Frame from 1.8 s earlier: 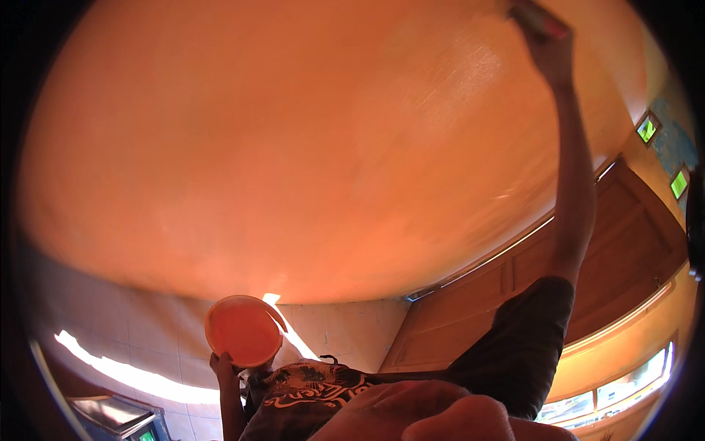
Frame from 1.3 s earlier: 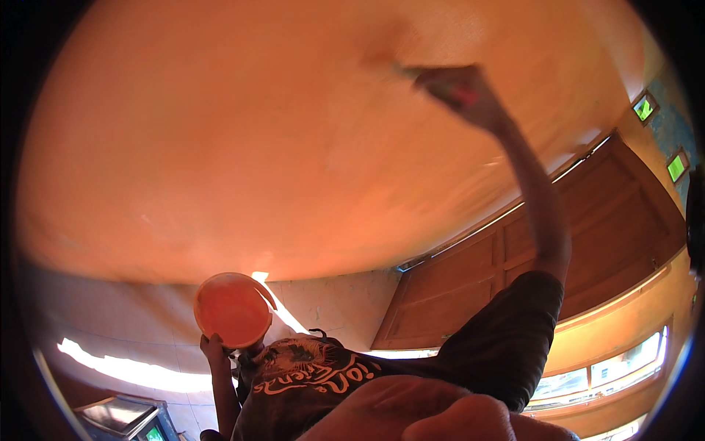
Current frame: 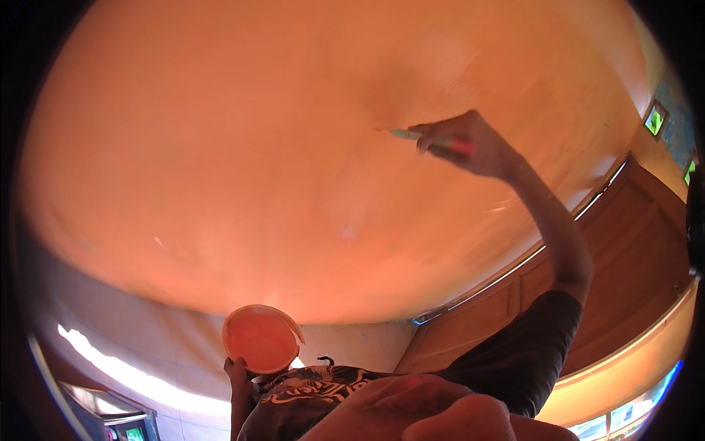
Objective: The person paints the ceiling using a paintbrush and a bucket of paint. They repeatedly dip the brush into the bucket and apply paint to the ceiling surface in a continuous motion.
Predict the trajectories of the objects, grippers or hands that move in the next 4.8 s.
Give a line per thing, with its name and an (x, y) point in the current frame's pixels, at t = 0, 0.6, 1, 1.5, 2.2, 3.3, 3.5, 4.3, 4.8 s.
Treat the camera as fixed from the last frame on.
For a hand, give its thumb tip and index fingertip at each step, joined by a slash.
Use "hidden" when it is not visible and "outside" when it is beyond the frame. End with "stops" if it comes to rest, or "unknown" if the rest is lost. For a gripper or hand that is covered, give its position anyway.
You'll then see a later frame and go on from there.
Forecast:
paintbrush with red-tipped handle: (421, 137) (455, 39) (508, 36) (399, 156) (432, 112) (495, 45) (499, 45) (512, 44) (387, 221)
right hand: (442, 127)/(435, 123) (471, 59)/(465, 53) (501, 43)/(497, 39) (412, 155)/(405, 148) (436, 122)/(431, 122) (489, 51)/(486, 46) (519, 3)/(520, 6) (507, 47)/(502, 40) (399, 234)/(394, 231)

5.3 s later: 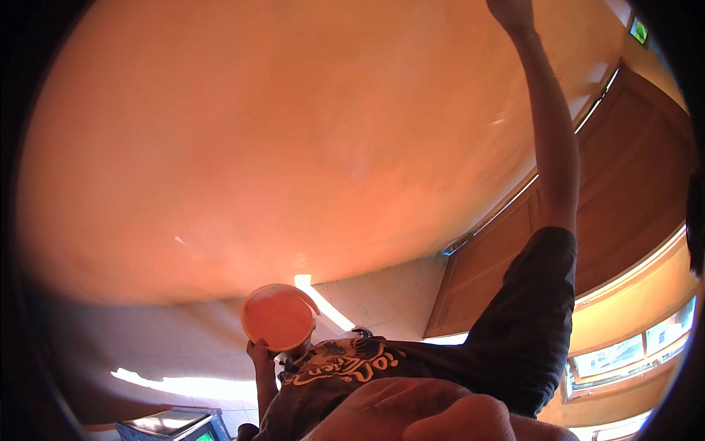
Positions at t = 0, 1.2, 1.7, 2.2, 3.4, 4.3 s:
bucket of orange paint: (279, 318) (275, 310) (276, 303) (274, 308) (273, 305) (298, 318)
paintbrush with red-tipped handle: hidden hidden (363, 44) hidden hidden (411, 291)
right hand: outside outside (368, 52)/(363, 52) unknown

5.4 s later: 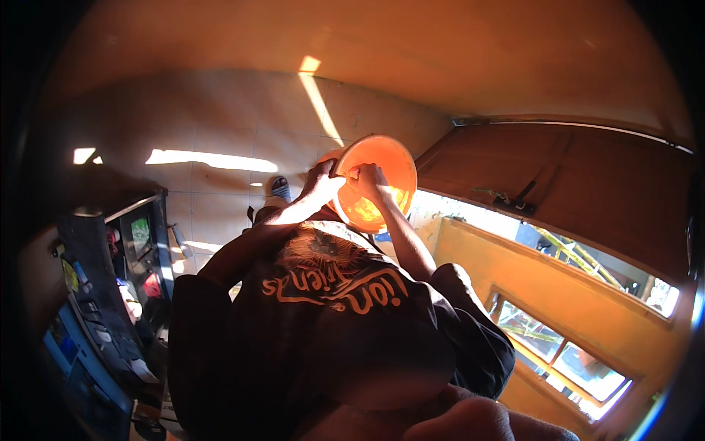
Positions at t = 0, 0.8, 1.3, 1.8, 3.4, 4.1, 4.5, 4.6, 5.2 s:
bucket of orange paint: (374, 184) (378, 196) (391, 194) (411, 208) (346, 139) (295, 107) (301, 78) (306, 71) (315, 51)
paintbrush with red-tipped handle: (365, 193) (384, 205) (401, 209) (412, 210) (371, 149) (321, 116) (329, 81) (334, 75) (363, 49)
left hand: (341, 178)/(341, 170) (347, 189)/(342, 184) (359, 197)/(356, 185) (386, 214)/(378, 203) (315, 145)/(310, 133) (260, 123)/(261, 113) (267, 91)/(270, 84) (271, 82)/(274, 76) (283, 64)/(284, 58)
right hand: (352, 176)/(355, 174) (372, 207)/(372, 204) (390, 214)/(392, 212) (403, 214)/(405, 217) (370, 154)/(370, 150) (318, 115)/(322, 119) (331, 79)/(329, 85) (335, 73)/(335, 78) (361, 49)/(359, 51)

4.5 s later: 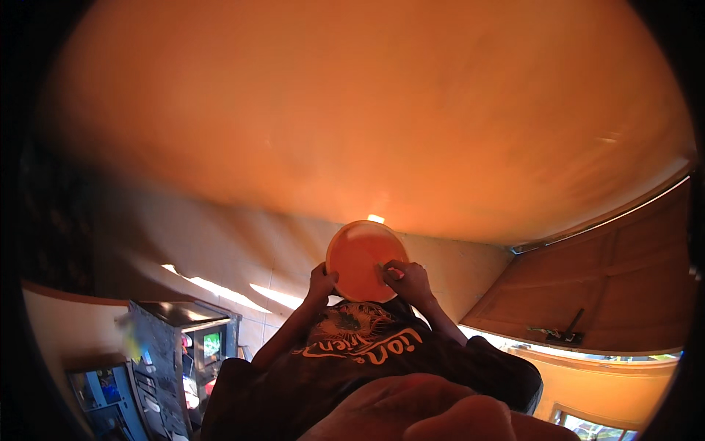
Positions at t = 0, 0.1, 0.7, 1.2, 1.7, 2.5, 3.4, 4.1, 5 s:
bucket of orange paint: (367, 262) (370, 256) (377, 236) (358, 231) (317, 214) (302, 205) (298, 209) (295, 203) (295, 209)
paintbrush with red-tipped handle: (389, 272) (393, 265) (416, 236) (405, 228) (364, 221) (457, 86) (411, 12) (385, 42) (435, 31)
left hand: (338, 275)/(340, 266) (340, 268)/(343, 259) (349, 251)/(351, 242) (328, 247)/(331, 238) (287, 227)/(291, 218) (268, 216)/(274, 207) (269, 226)/(273, 216) (268, 224)/(271, 216) (263, 224)/(267, 215)
right hand: (390, 271)/(390, 275) (393, 265)/(394, 268) (414, 237)/(414, 237) (405, 226)/(403, 225) (371, 219)/(371, 218) (462, 96)/(463, 92) (412, 38)/(400, 22) (387, 52)/(383, 43) (435, 40)/(429, 32)

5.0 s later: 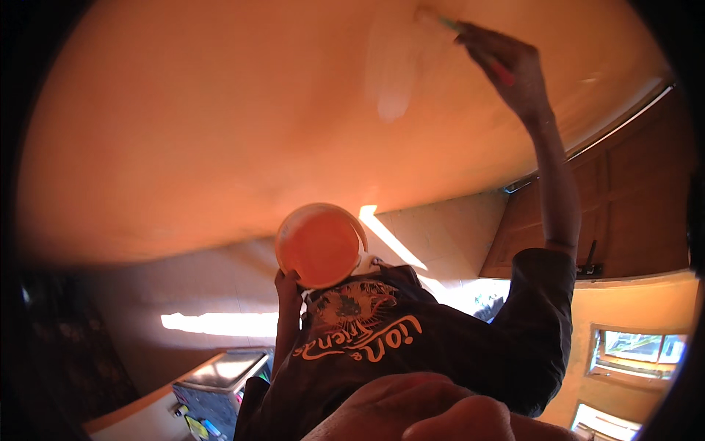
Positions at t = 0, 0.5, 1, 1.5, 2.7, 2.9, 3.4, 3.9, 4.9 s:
bucket of orange paint: (321, 246) (317, 246) (315, 248) (314, 247) (344, 236) (339, 235) (329, 237) (309, 241) (305, 245)
paintbrush with red-tipped handle: (465, 37) (420, 162) (534, 51) (433, 158) (436, 161) (440, 153) (534, 58) (454, 136) hidden
left hand: (296, 275)/(294, 262) (292, 273)/(292, 260) (292, 274)/(291, 261) (289, 273)/(288, 259) (323, 266)/(320, 254) (319, 265)/(315, 251) (305, 265)/(301, 251) (285, 266)/(284, 254) (282, 272)/(281, 260)
right hand: (468, 49)/(457, 39) (428, 171)/(421, 165) (533, 65)/(528, 55) (441, 165)/(436, 160) (441, 177)/(438, 172) (448, 163)/(442, 160) (538, 76)/(532, 68) (449, 149)/(447, 146) unknown

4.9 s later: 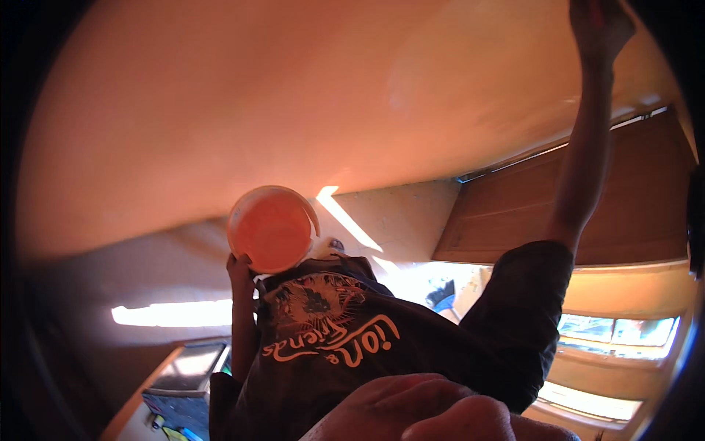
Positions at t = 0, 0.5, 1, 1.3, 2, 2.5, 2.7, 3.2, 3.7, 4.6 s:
bucket of orange paint: (272, 229) (275, 223) (282, 230) (280, 229) (278, 231) (270, 230) (267, 228) (278, 228) (293, 224) (331, 241)
paintbrush with red-tipped handle: (595, 12) (422, 65) hidden (405, 97) outside (425, 55) outside (359, 139) (538, 49) (441, 279)
left hand: (249, 258)/(246, 245) (254, 251)/(251, 240) (258, 258)/(255, 246) (259, 257)/(257, 244) (252, 254)/(252, 245) (246, 257)/(244, 245) (247, 259)/(246, 247) (259, 258)/(254, 244) (273, 256)/(266, 240) (307, 265)/(300, 247)

